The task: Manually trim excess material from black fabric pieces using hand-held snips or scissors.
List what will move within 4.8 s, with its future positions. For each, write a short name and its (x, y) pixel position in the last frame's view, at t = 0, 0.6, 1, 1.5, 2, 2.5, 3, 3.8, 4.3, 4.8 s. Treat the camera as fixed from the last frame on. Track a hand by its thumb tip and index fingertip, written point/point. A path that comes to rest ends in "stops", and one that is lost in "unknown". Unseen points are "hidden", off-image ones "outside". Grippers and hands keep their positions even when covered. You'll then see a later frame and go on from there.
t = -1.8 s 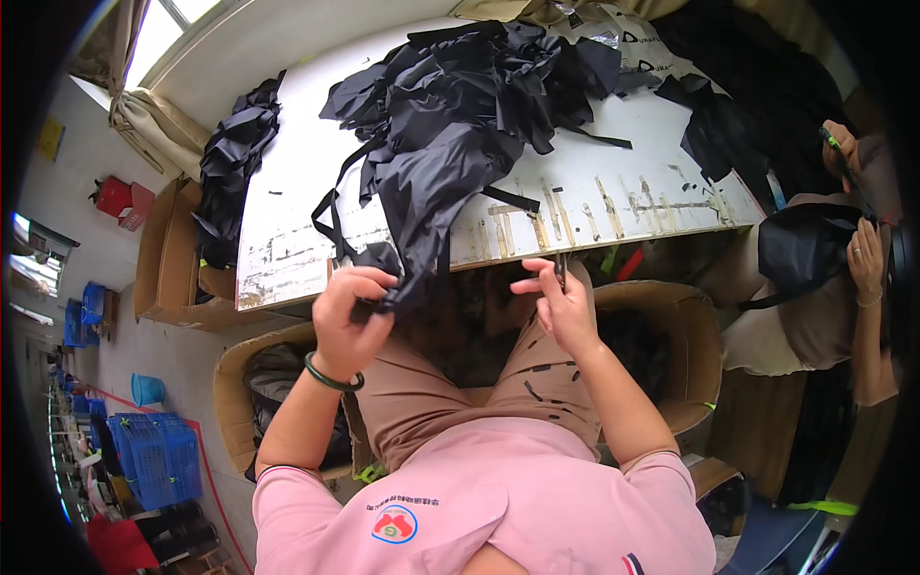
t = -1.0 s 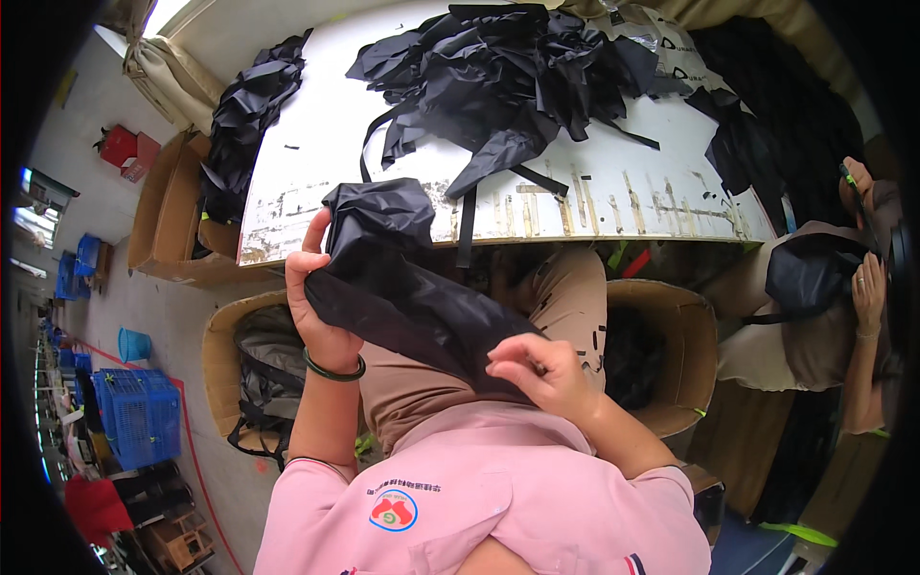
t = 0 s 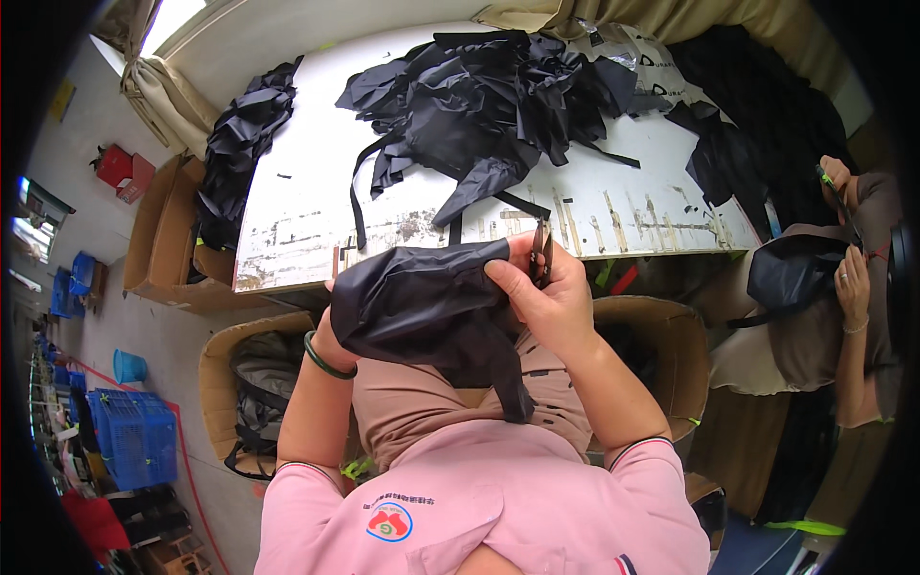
metal thread snips: (540, 254) (527, 218) (523, 249) (549, 260) (533, 299) (536, 299) (539, 282) (515, 286) (534, 299) (503, 328)
black fabric piece: (431, 309) (411, 238) (449, 310) (471, 328) (468, 339) (489, 366) (484, 345) (487, 362) (479, 341) (473, 346)
left hand: (324, 265)/(402, 249) (337, 191)/(316, 140) (453, 264)/(444, 234) (464, 301)/(458, 286) (446, 313)/(446, 298) (514, 319)/(523, 283) (489, 320)/(483, 302) (482, 338)/(476, 328) (466, 308)/(458, 301) (476, 315)/(467, 309)
right hand: (491, 268)/(502, 267) (458, 243)/(486, 215) (474, 267)/(500, 242) (497, 283)/(514, 250) (507, 313)/(513, 294) (492, 335)/(495, 315) (509, 297)/(514, 282) (496, 308)/(488, 303) (515, 321)/(523, 304) (486, 347)/(505, 355)

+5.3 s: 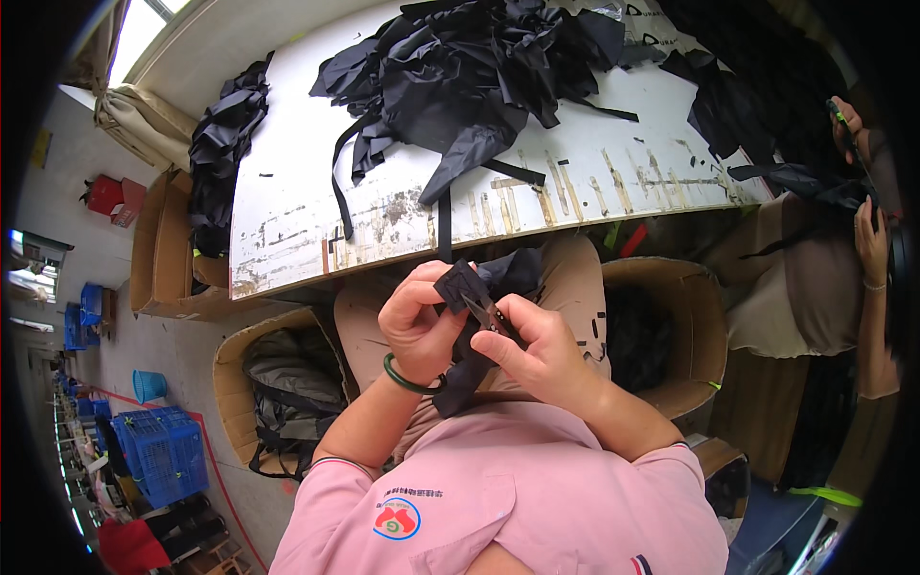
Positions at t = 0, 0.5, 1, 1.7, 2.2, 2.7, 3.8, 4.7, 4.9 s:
metal thread snips: (493, 318) (497, 313) (500, 315) (519, 317) (518, 332) (525, 331) (519, 364) (529, 344) (522, 334)
black fabric piece: (467, 338) (472, 349) (474, 352) (479, 357) (482, 366) (484, 374) (482, 401) (488, 392) (477, 373)
left hand: (469, 301)/(458, 297) (475, 310)/(457, 310) (482, 316)/(472, 314) (473, 332)/(464, 320) (476, 343)/(476, 332) (482, 351)/(483, 340) (465, 386)/(482, 376) (484, 367)/(492, 354) (485, 328)/(487, 313)
right hand: (475, 341)/(497, 344) (472, 339)/(506, 329) (478, 340)/(504, 331) (511, 341)/(524, 343) (505, 356)/(531, 342) (515, 353)/(532, 340) (519, 395)/(540, 367) (522, 371)/(547, 352) (510, 363)/(539, 342)

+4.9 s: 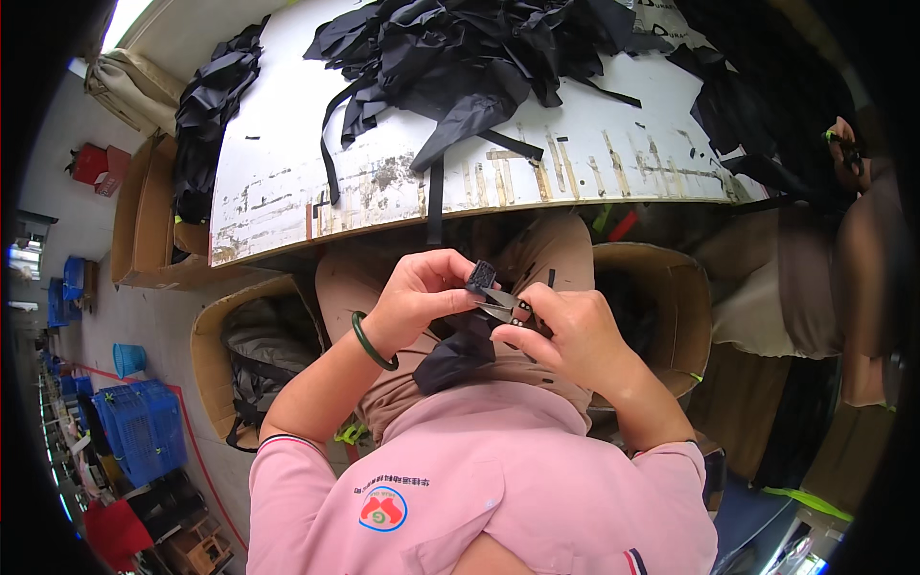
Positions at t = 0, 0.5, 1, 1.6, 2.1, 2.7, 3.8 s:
metal thread snips: (515, 309) (512, 305) (507, 309) (606, 301) (683, 387) (626, 219) (569, 165)
black fabric piece: (460, 348) (458, 349) (456, 349) (501, 324) (625, 362) hidden hidden
black fabric piece: (463, 119) (463, 119) (463, 119) (463, 119) (466, 92) (255, 290) (405, 182)
left hand: (476, 301)/(479, 285) (478, 305)/(483, 294) (480, 310)/(484, 299) (532, 301)/(536, 282) (410, 123)/(411, 112) unknown
right hand: (502, 339)/(532, 318) (498, 336)/(526, 319) (495, 333)/(525, 315) (577, 310)/(593, 310) (678, 380)/(682, 387) (580, 205)/(575, 179) (513, 185)/(530, 194)

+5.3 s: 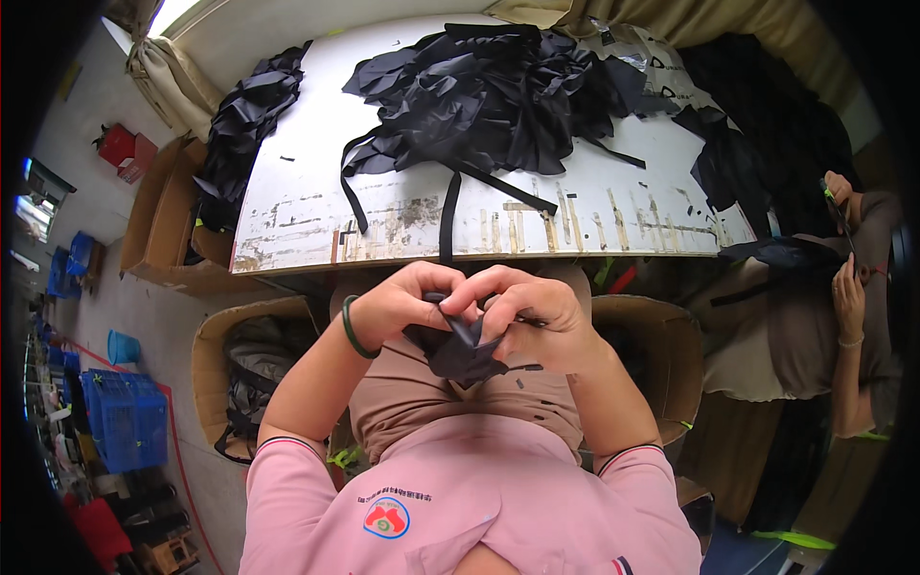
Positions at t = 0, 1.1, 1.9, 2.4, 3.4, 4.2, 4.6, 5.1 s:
metal thread snips: (496, 305) (529, 281) (524, 274) (486, 316) (492, 326) (520, 331) (522, 338) (525, 337)
black fabric piece: (460, 345) (490, 326) (487, 333) (476, 311) (479, 315) (492, 334) (487, 350) (485, 351)
left hand: (454, 326)/(469, 313) (475, 324)/(476, 309) (474, 328)/(470, 319) (465, 315)/(464, 308) (471, 324)/(468, 321) (475, 343)/(473, 333) (477, 353)/(479, 342) (473, 350)/(479, 345)
right hand: (489, 344)/(495, 335) (494, 297)/(491, 289) (505, 288)/(505, 283) (476, 339)/(484, 343) (475, 344)/(490, 337) (507, 346)/(524, 345) (518, 363)/(539, 344) (516, 365)/(543, 343)

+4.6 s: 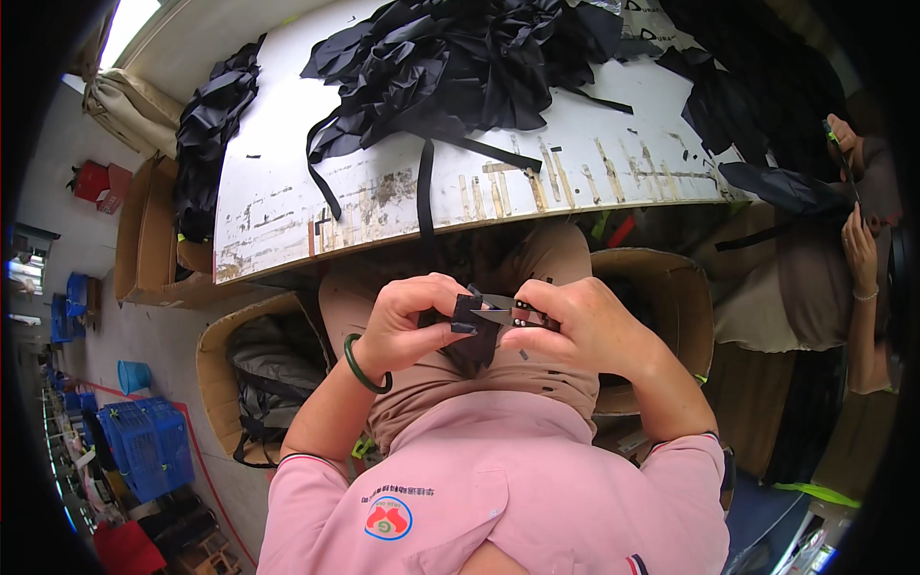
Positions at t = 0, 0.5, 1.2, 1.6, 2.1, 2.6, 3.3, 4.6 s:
metal thread snips: (515, 313) (518, 312) (510, 321) (514, 316) (519, 315) (530, 325) (524, 346) (517, 359)
black fabric piece: (471, 338) (471, 338) (475, 346) (474, 347) (474, 345) (464, 360) (447, 378) hidden
left hand: (467, 335)/(468, 324) (464, 332)/(469, 326) (466, 340)/(466, 331) (466, 341)/(469, 331) (464, 341)/(469, 332) (462, 358)/(467, 346) (457, 378)/(461, 370) unknown
right hand: (513, 342)/(535, 317) (511, 345)/(539, 316) (505, 354)/(528, 320) (507, 349)/(532, 316) (514, 342)/(538, 316) (525, 351)/(547, 325) (528, 380)/(543, 347) (524, 388)/(541, 352)

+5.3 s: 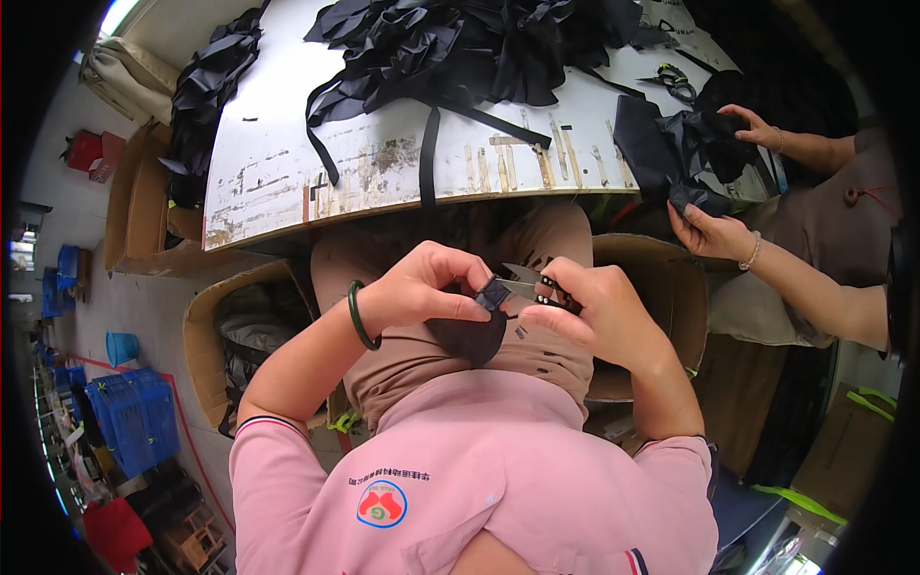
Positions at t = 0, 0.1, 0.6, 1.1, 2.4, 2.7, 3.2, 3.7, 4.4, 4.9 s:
metal thread snips: (542, 289) (531, 300) (524, 297) (521, 294) (527, 298) (522, 300) (523, 304) stops
black fabric piece: (471, 331) (478, 320) (486, 317) (489, 313) (491, 321) (490, 326) (489, 328) (490, 331) stops
left hand: (484, 318)/(492, 306) (480, 299)/(487, 289) (493, 295)/(496, 285) (488, 297)/(489, 291) (486, 303)/(492, 292) (492, 306)/(496, 297) (490, 309)/(493, 300) (492, 310)/(492, 300) (495, 313)/(497, 302) (497, 314)/(500, 305)
right hand: (525, 321)/(553, 295) (517, 331)/(547, 305) (512, 325)/(539, 298) (509, 324)/(533, 298) (515, 330)/(535, 303) (512, 328)/(534, 303) (512, 331)/(537, 307) (512, 334)/(540, 312) (516, 336)/(547, 319) (514, 336)/(545, 318)

